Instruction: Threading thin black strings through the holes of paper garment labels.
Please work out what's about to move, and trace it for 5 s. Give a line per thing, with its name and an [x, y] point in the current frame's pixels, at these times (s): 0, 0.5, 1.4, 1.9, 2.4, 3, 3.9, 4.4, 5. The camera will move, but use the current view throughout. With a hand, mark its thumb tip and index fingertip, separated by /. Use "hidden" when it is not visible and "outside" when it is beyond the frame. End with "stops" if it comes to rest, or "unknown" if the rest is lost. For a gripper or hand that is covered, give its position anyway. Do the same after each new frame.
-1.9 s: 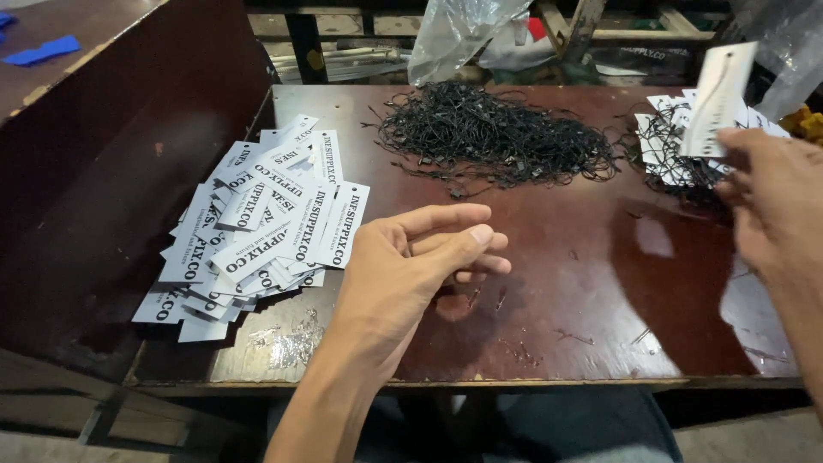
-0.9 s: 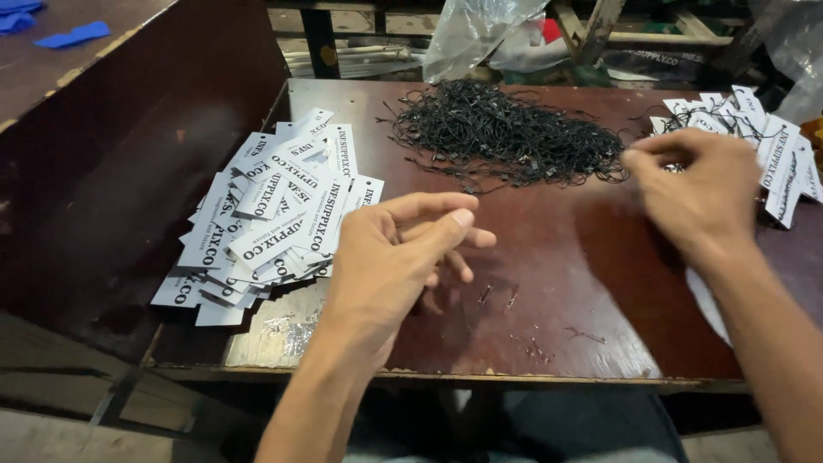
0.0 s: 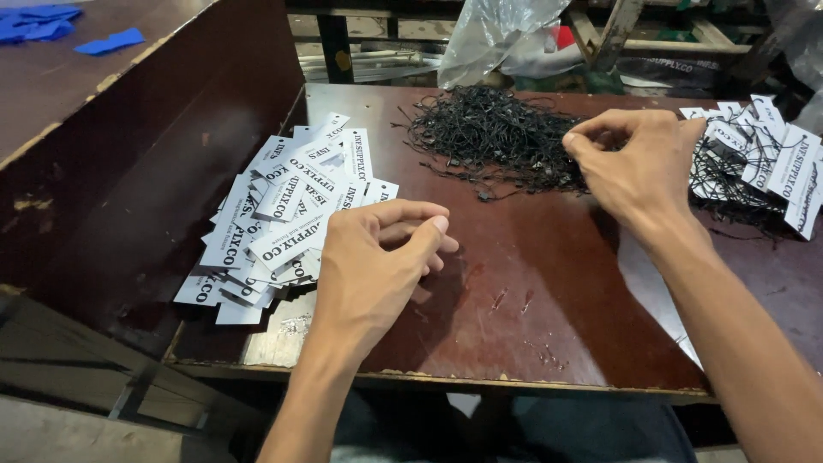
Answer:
white printed paper label: [379, 194] [379, 194] [379, 194] [379, 194] [379, 194] [379, 194] [379, 194] [379, 194] [386, 216]
thin black string: hidden hidden [484, 201] [478, 218] [421, 187] [403, 225] [358, 204] [340, 203] [340, 216]
left hand: [442, 220]/[455, 220] [441, 220]/[454, 220] [469, 210]/[487, 225] [482, 196]/[487, 215] [415, 180]/[419, 186] [388, 231]/[402, 249] [309, 185]/[318, 193] [309, 194]/[317, 205] [322, 193]/[325, 201]
right hand: [568, 141]/[573, 138] [551, 140]/[551, 142] [498, 210]/[499, 203] [474, 244]/[468, 229] [469, 244]/[465, 241] [454, 192]/[463, 160] [481, 183]/[506, 157] [398, 204]/[400, 207] [400, 196]/[409, 200]

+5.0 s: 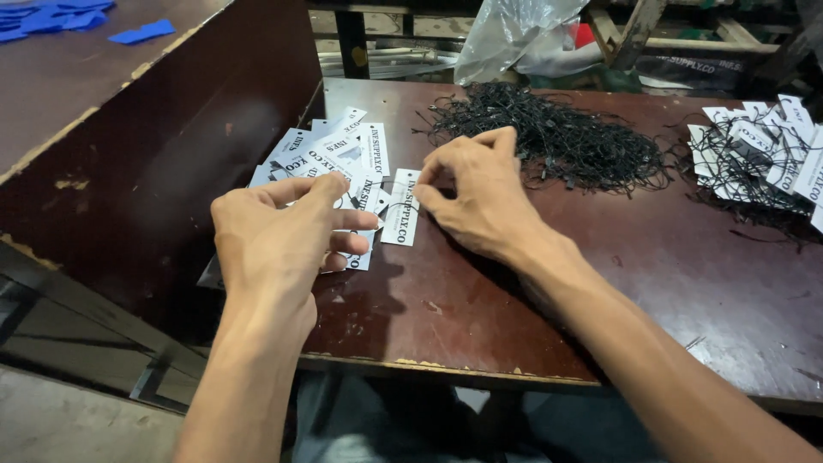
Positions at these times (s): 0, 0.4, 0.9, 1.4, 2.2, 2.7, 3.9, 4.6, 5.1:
white printed paper label: [364, 203] hidden hidden hidden hidden hidden [401, 187] [501, 197] [505, 201]
thin black string: [358, 206] [372, 210] [419, 191] [445, 181] [497, 183] [491, 208] [482, 214] [519, 205] [515, 196]
left hand: [340, 183]/[343, 191] [369, 187]/[373, 198] [427, 152]/[430, 163] [452, 134]/[449, 124] [407, 170]/[394, 174] [357, 214]/[349, 160] [387, 207]/[364, 140] [503, 211]/[518, 182] [515, 214]/[532, 197]
right hand: [415, 189]/[423, 193] [524, 133]/[523, 135] [567, 154]/[562, 157] [479, 200]/[460, 236] [559, 130]/[553, 131] [524, 171]/[513, 167] [506, 189]/[501, 191] [513, 184]/[509, 190] [508, 179]/[502, 180]

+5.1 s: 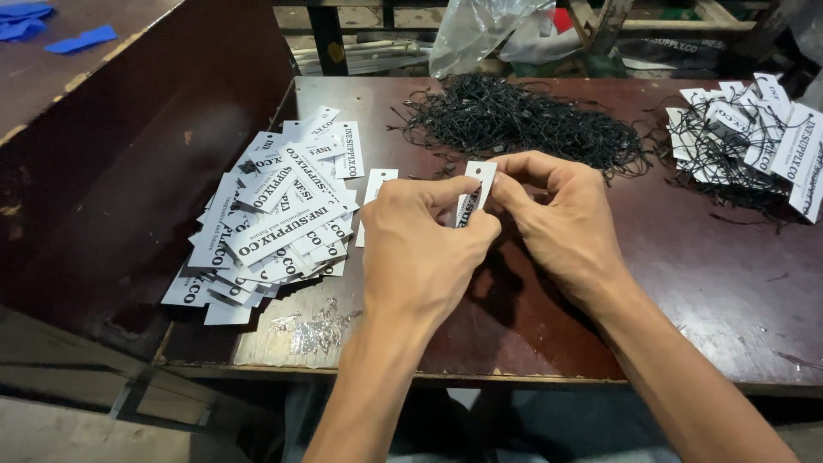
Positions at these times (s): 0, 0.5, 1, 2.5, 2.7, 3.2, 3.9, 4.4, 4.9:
white printed paper label: [472, 199] [475, 217] [480, 223] [436, 189] [440, 190] [462, 178] [473, 170] [472, 152] [486, 130]
thin black string: [488, 192] [483, 182] [478, 172] [404, 174] [403, 168] [403, 152] [445, 148] [450, 133] [466, 108]
left hand: [483, 212]/[503, 193] [487, 204]/[491, 228] [490, 173]/[480, 162] [378, 154]/[377, 151] [370, 157]/[370, 156] [354, 156]/[355, 157] [426, 192]/[426, 182] [494, 222]/[498, 221] [516, 245]/[523, 248]
right hand: [478, 176]/[474, 176] [485, 175]/[477, 179] [487, 171]/[472, 174] [470, 207]/[465, 206] [479, 208]/[474, 210] [499, 199]/[491, 197] [501, 192]/[499, 185] [499, 177]/[501, 174] [509, 156]/[510, 157]

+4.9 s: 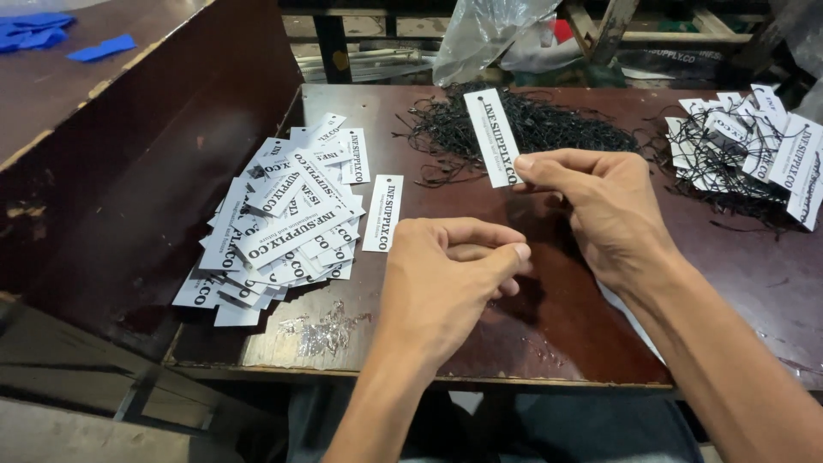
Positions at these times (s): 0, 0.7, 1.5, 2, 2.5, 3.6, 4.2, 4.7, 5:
white printed paper label: [494, 138] [506, 130] [731, 115] [784, 154] outside outside stops
left hand: [523, 249]/[529, 252] [562, 271]/[574, 286] [527, 246]/[535, 250] [521, 241]/[531, 253] [472, 221]/[484, 227] [469, 219]/[481, 229] [466, 230]/[477, 228] [473, 235]/[484, 229] [481, 237]/[491, 232]
right hand: [515, 163]/[515, 164] [540, 150]/[539, 147] [749, 137]/[767, 132] unknown

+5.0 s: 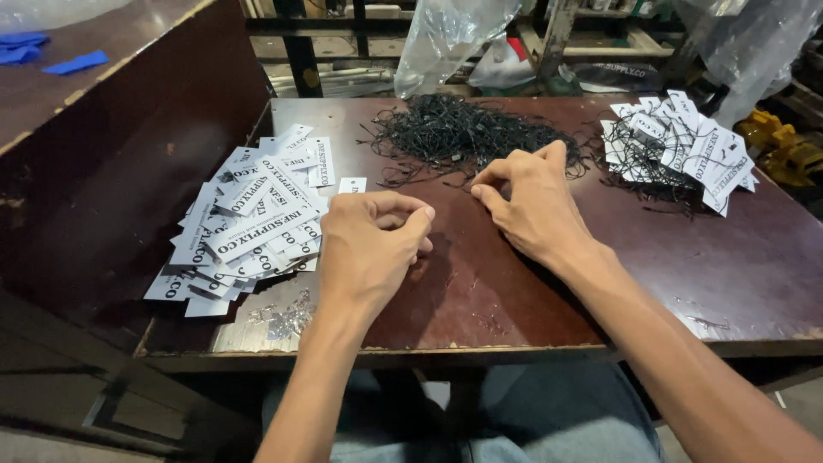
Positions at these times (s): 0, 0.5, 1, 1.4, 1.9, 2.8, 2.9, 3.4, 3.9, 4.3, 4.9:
white printed paper label: [257, 234] [257, 234] [257, 234] [257, 234] [257, 234] [257, 234] [257, 234] [274, 223] [292, 212] [307, 203] [399, 217]
thin black string: [460, 188] [465, 183] [463, 198] [444, 189] [390, 221] [426, 189] [444, 192] [448, 213] [440, 215] [439, 214] [442, 222]
left hand: [428, 218]/[438, 215] [442, 193]/[452, 203] [459, 192]/[463, 199] [433, 183]/[441, 194] [393, 184]/[396, 189] [424, 185]/[411, 194] [420, 188]/[408, 194] [303, 203]/[293, 180] [297, 225]/[289, 187] [300, 209]/[307, 180] [424, 190]/[409, 152]
right hand: [479, 191]/[481, 190] [481, 182]/[481, 195] [468, 200]/[466, 221] [489, 201]/[472, 189] [498, 182]/[488, 171] [450, 168]/[447, 173] [456, 162]/[456, 165] [467, 167]/[464, 178] [442, 187]/[441, 188] [436, 191]/[435, 195] [429, 195]/[426, 201]

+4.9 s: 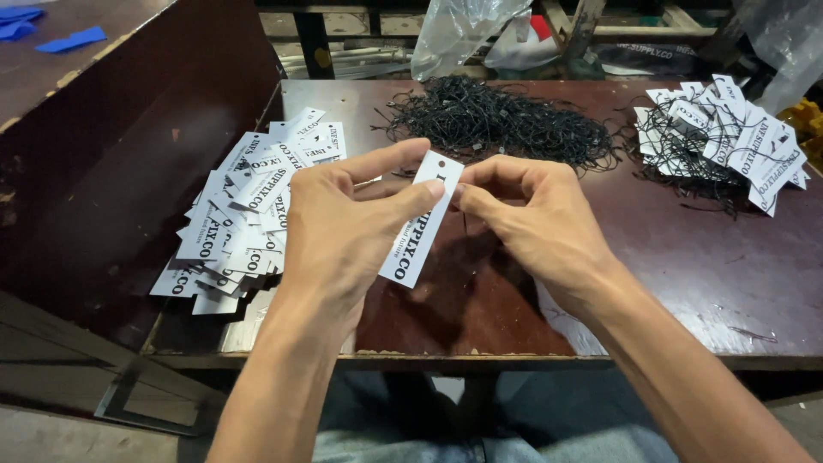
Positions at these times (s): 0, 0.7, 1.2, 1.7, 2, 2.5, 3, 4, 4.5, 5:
white printed paper label: [420, 220] [426, 221] [427, 227] [429, 226] [427, 227] [443, 231] [448, 214] [470, 199] [487, 201] [504, 169]
thin black string: [464, 221] [466, 221] [466, 223] [462, 216] [444, 170] [440, 176] [421, 167] [388, 152] [391, 156] [480, 147]
left hand: [448, 189]/[431, 144] [452, 180]/[441, 149] [450, 179]/[443, 157] [449, 179]/[443, 160] [441, 180]/[437, 155] [451, 183]/[441, 161] [422, 156]/[426, 158] [332, 136]/[329, 138] [326, 134]/[319, 137] [420, 197]/[419, 189]
right hand: [451, 191]/[447, 198] [453, 182]/[440, 189] [455, 177]/[450, 181] [449, 179]/[449, 183] [453, 191]/[438, 182] [446, 185]/[438, 198] [442, 199]/[436, 211] [478, 195]/[470, 206] [493, 198]/[487, 203] [510, 173]/[512, 171]

